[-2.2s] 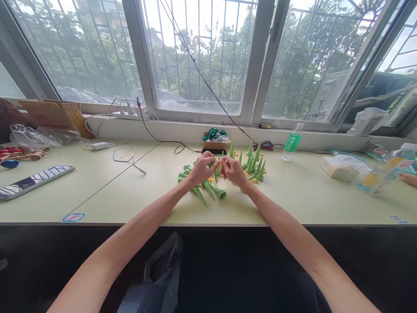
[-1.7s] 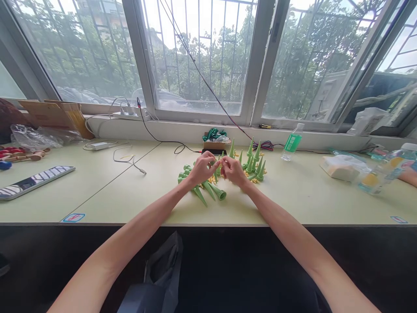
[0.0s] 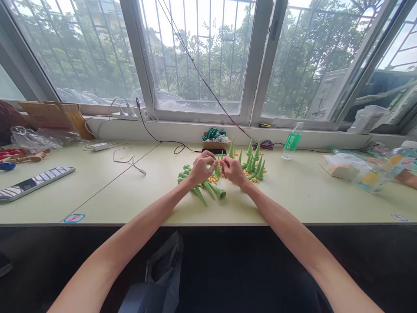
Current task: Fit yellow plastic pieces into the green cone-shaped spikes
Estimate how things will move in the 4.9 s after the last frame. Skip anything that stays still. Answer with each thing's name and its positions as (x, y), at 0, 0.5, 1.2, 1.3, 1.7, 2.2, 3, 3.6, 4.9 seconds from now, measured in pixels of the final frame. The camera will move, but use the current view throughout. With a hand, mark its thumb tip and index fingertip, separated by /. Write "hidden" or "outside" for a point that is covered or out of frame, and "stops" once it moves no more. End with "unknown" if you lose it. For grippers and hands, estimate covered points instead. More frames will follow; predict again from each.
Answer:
green plastic cone spike: (218, 168) (217, 168) (218, 167) (218, 167) (217, 167) (218, 167) (218, 167) (216, 164) (220, 155)
left hand: (221, 162)/(216, 167) (221, 161)/(216, 167) (218, 159)/(215, 162) (218, 159)/(215, 162) (218, 160)/(215, 164) (218, 160)/(215, 164) (217, 159)/(216, 166) (212, 151)/(211, 155) (222, 164)/(218, 153)

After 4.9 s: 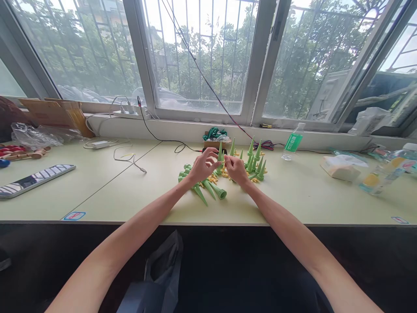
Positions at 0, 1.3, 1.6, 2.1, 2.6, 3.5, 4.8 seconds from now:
green plastic cone spike: (220, 155) (218, 163) (219, 163) (220, 163) (220, 163) (220, 162) (221, 159)
left hand: (223, 163)/(218, 153) (219, 156)/(219, 161) (220, 158)/(219, 161) (222, 160)/(219, 159) (222, 162)/(219, 158) (223, 162)/(220, 157) (217, 152)/(216, 160)

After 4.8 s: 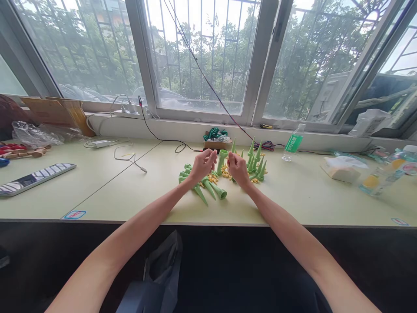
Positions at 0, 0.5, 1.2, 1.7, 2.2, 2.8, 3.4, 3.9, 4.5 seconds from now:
left hand: (217, 152)/(217, 160) (220, 153)/(217, 171) (223, 161)/(225, 160) (225, 162)/(222, 159) (220, 154)/(217, 173) (225, 164)/(219, 166) (224, 161)/(221, 158) (216, 149)/(217, 160) (220, 155)/(220, 159)

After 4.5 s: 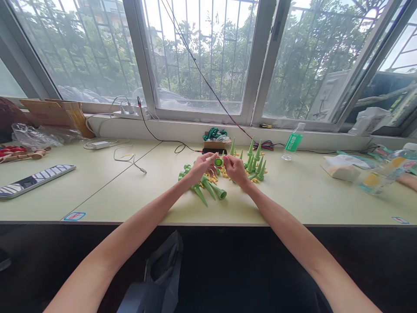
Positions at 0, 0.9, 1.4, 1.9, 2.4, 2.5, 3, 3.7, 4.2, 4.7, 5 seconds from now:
left hand: (219, 155)/(220, 159) (224, 162)/(220, 153) (224, 166)/(223, 155) (218, 153)/(217, 156) (219, 155)/(219, 161) (220, 156)/(219, 160) (224, 169)/(221, 153) (218, 152)/(219, 160) (222, 157)/(220, 157) (225, 167)/(219, 149) (225, 167)/(219, 149)

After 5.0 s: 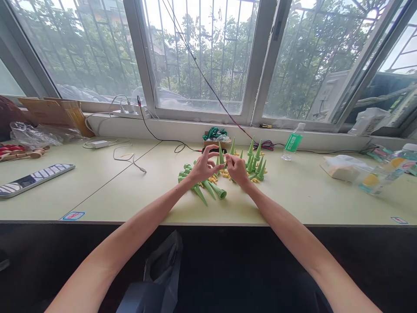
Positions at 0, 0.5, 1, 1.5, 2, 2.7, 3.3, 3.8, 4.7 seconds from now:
left hand: (226, 167)/(219, 149) (224, 166)/(221, 151) (221, 157)/(221, 156) (221, 154)/(220, 161) (224, 160)/(221, 160) (224, 166)/(220, 151) (218, 152)/(221, 160) (220, 154)/(221, 161) (225, 166)/(221, 144)

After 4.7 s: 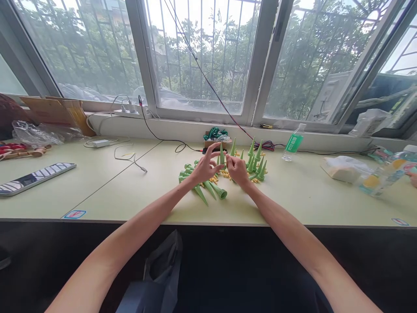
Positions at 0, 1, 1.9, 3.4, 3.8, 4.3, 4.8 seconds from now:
left hand: (226, 166)/(221, 144) (220, 157)/(220, 162) (220, 154)/(220, 155) (224, 173)/(227, 158) (225, 162)/(224, 163) (227, 165)/(221, 169) (227, 166)/(221, 168)

